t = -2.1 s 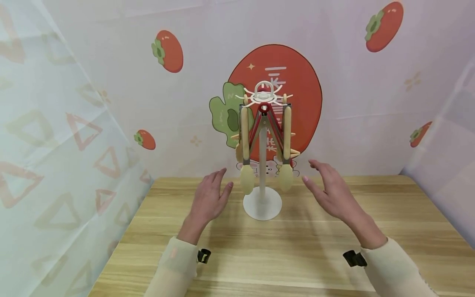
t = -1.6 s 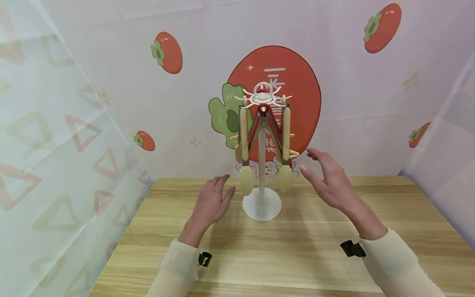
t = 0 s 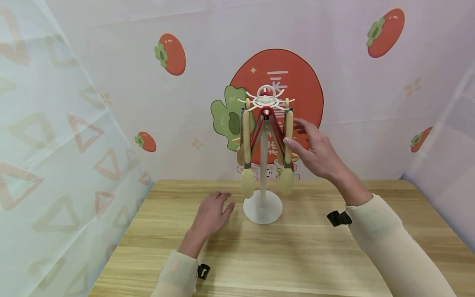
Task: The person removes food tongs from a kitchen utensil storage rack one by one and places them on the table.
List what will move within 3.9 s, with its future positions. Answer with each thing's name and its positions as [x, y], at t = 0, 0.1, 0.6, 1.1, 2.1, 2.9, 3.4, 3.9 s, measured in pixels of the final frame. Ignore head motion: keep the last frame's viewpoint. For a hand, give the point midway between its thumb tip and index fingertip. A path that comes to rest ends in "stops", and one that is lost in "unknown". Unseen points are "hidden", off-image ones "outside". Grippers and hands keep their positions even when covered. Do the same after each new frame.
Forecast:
cream silicone-tipped tongs: [288, 149] [288, 149] [288, 149] [287, 148] [289, 148] [289, 149] [291, 146] [300, 146]
left hand: [229, 201] [228, 202] [226, 205] [223, 208] stops

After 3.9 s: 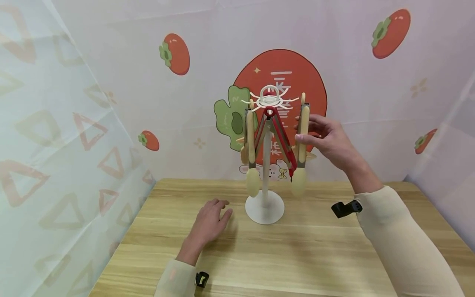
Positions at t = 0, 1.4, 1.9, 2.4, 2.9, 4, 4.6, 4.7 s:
cream silicone-tipped tongs: [303, 146] [328, 182] [332, 193] [340, 206] [345, 214] [356, 223] [360, 225] [361, 224]
left hand: [227, 209] [229, 204] [228, 195] [226, 188] [226, 185] [228, 177] stops
right hand: [294, 130] [317, 165] [321, 176] [328, 191] [339, 200] [357, 209] [361, 212] [361, 212]

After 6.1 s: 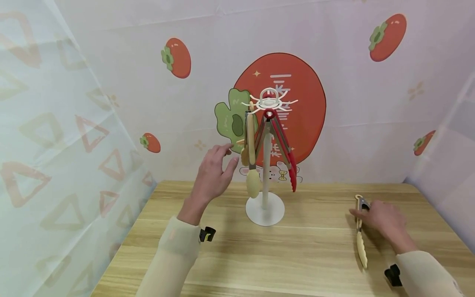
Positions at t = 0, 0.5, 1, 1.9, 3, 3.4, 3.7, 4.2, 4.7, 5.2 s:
cream silicone-tipped tongs: [361, 227] [379, 227] stops
cream silicone-tipped tongs: [252, 150] [252, 150] [252, 150] [251, 150] [242, 148] [233, 149] [227, 152] [221, 160] [215, 172] [213, 181]
left hand: [231, 152] [233, 143] [240, 140] [248, 133] [241, 130] [231, 131] [224, 134] [217, 143] [212, 156] [207, 165]
right hand: [359, 215] [354, 205] [347, 204] [335, 203] [325, 204] [321, 202] [318, 202] [313, 196] [306, 188] [300, 182]

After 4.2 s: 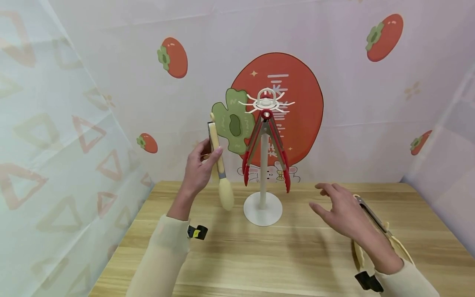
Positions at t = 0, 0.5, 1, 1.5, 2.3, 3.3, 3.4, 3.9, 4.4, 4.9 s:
cream silicone-tipped tongs: [218, 160] [213, 172] [210, 182] [203, 196] [198, 210] [197, 221] [196, 221] [197, 222] [197, 224] [198, 226]
left hand: [214, 143] [209, 156] [205, 165] [197, 179] [190, 199] [190, 210] [190, 211] [191, 212] [192, 214] [193, 217]
right hand: [310, 196] [303, 188] [298, 183] [292, 178] [288, 178] [278, 166] [276, 165] [273, 162] [269, 158] [264, 148]

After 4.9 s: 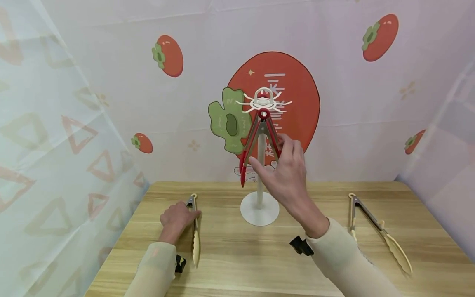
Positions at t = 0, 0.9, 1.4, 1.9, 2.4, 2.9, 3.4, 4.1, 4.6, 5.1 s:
red silicone-tipped tongs: [263, 142] [261, 141] [261, 142] [267, 146] [272, 148] [272, 147] [273, 147] [281, 148] [289, 156] [295, 172]
left hand: [189, 218] [188, 216] [194, 207] [198, 205] [198, 204] [199, 205] [200, 204] [201, 197] [211, 178] [214, 171]
right hand: [261, 147] [256, 134] [256, 133] [263, 136] [268, 140] [267, 143] [267, 142] [274, 142] [283, 149] [291, 165]

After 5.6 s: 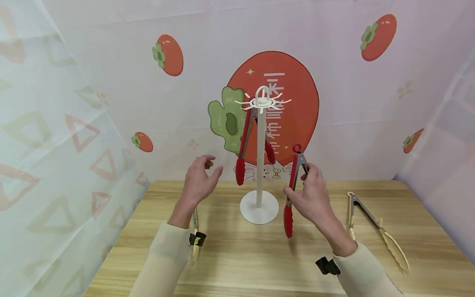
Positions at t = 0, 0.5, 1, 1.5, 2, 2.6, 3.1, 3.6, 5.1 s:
red silicone-tipped tongs: [296, 184] [298, 192] [300, 199] [300, 206] [301, 212] [302, 214] [302, 217] stops
left hand: [215, 164] [215, 158] [217, 151] [218, 143] [223, 135] [235, 127] [237, 121] [242, 117] [246, 119]
right hand: [293, 177] [298, 183] [300, 189] [301, 198] [300, 204] [304, 207] [305, 209] [305, 210] [300, 204]

